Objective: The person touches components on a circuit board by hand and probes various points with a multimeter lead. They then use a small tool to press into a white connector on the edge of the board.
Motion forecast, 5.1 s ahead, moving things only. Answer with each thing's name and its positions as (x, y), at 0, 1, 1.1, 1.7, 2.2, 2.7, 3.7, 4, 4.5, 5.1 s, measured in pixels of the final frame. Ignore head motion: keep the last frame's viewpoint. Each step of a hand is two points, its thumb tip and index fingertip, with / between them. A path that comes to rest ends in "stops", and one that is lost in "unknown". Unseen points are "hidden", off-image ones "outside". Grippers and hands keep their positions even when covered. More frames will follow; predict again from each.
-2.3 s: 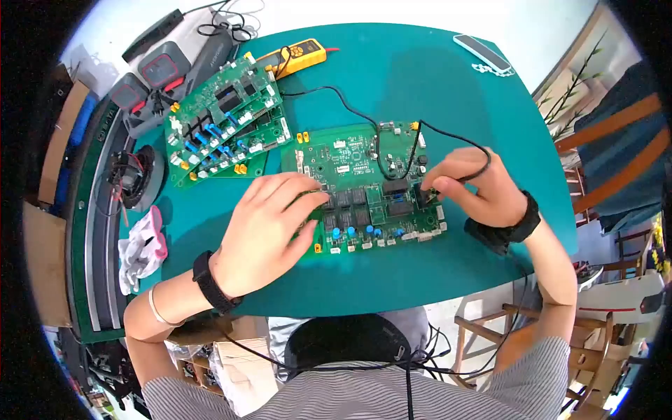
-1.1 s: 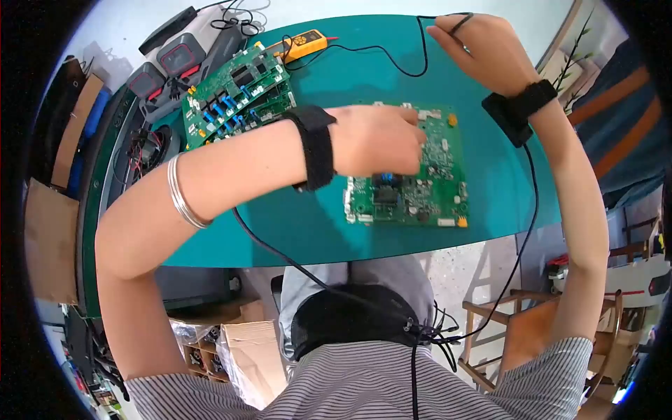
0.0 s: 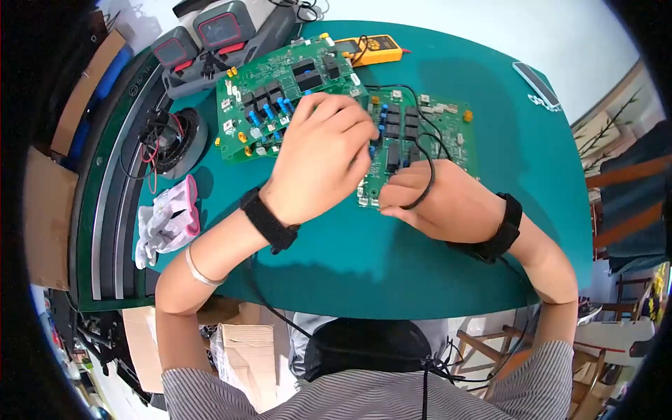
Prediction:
black multimeter probe with lead: (404, 207) (415, 202) (411, 204) (406, 193) (409, 205) (400, 199) (405, 204) (403, 198) (406, 196) (400, 211)
left hand: (360, 147)/(368, 136) (397, 148)/(406, 129) (398, 150)/(407, 133) (400, 157)/(408, 144) stops
right hand: (389, 217)/(389, 204) (410, 201)/(393, 194) (407, 206)/(392, 197) (398, 195)/(398, 188) (399, 203)/(400, 199) (386, 206)/(377, 199) (388, 205)/(378, 197) (390, 203)/(379, 195) (390, 204)/(379, 196) (390, 211)/(373, 206)

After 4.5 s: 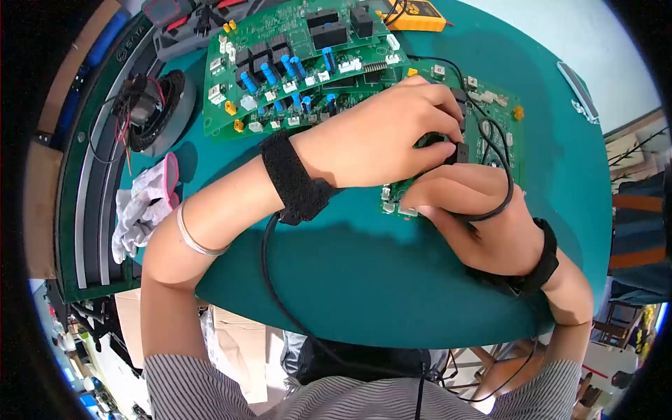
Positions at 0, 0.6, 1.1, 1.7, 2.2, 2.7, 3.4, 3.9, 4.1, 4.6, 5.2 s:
black multimeter probe with lead: (449, 213) (437, 229) (443, 230) (513, 198) (483, 201) (515, 190) (578, 209) (572, 222) (566, 222) (511, 237) (516, 237)
left hand: (441, 151)/(452, 139) (441, 155)/(452, 141) (440, 154)/(450, 138) (440, 155)/(454, 141) (439, 152)/(453, 140) (442, 119)/(466, 108) (412, 169)/(445, 143) (364, 162)/(425, 105) (292, 221)/(347, 154) (135, 338)/(72, 339) unknown
right hand: (426, 218)/(415, 209) (422, 225)/(405, 220) (424, 223)/(408, 215) (495, 201)/(491, 195) (483, 203)/(484, 199) (491, 183)/(500, 173) (562, 196)/(554, 189) (549, 203)/(549, 196) (540, 209)/(541, 200) (494, 231)/(492, 216) (494, 231)/(487, 217)

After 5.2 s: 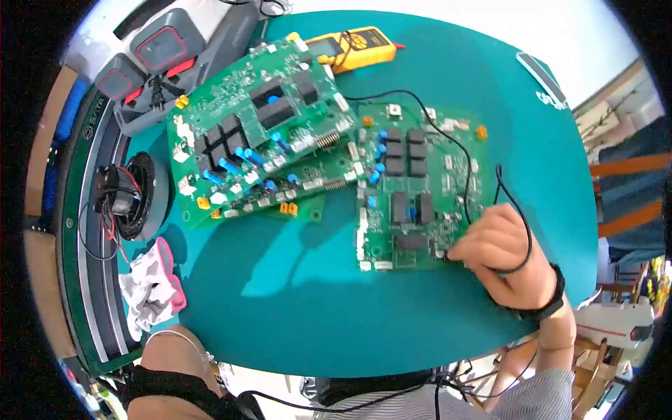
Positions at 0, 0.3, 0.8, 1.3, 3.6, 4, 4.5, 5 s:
black multimeter probe with lead: (487, 268) (488, 269) (496, 268) (488, 260) (464, 273) (481, 259) (483, 251) (500, 246)
right hand: (467, 264)/(456, 258) (469, 266)/(452, 256) (475, 266)/(452, 251) (471, 259)/(447, 250) (462, 264)/(458, 259) (472, 255)/(471, 253) (471, 252)/(475, 249) (481, 248)/(483, 243)

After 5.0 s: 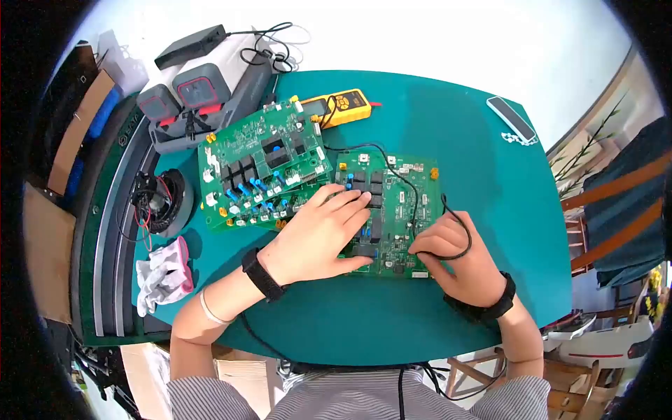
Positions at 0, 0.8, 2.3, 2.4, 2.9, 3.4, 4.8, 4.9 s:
black multimeter probe with lead: (434, 255) (428, 272) (424, 255) (424, 257) (412, 261) (410, 255) (415, 255) (418, 253)
right hand: (420, 258)/(416, 251) (418, 271)/(405, 262) (423, 256)/(403, 239) (424, 257)/(400, 236) (410, 264)/(395, 247) (411, 265)/(392, 243) (415, 262)/(397, 240) (416, 261)/(398, 238)

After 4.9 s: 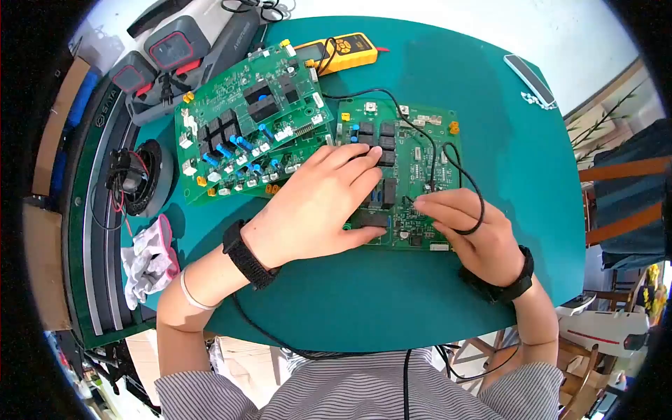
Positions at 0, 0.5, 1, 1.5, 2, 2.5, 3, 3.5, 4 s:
black multimeter probe with lead: (441, 224) (434, 225) (437, 230) (445, 228) (452, 246) (453, 254) (459, 230) (457, 231) (456, 235)
right hand: (436, 233)/(419, 206) (432, 235)/(415, 209) (430, 236)/(419, 219) (434, 232)/(429, 218) (430, 248)/(433, 241) (428, 257)/(434, 247) (435, 234)/(434, 219) (436, 233)/(438, 223) (433, 236)/(436, 228)

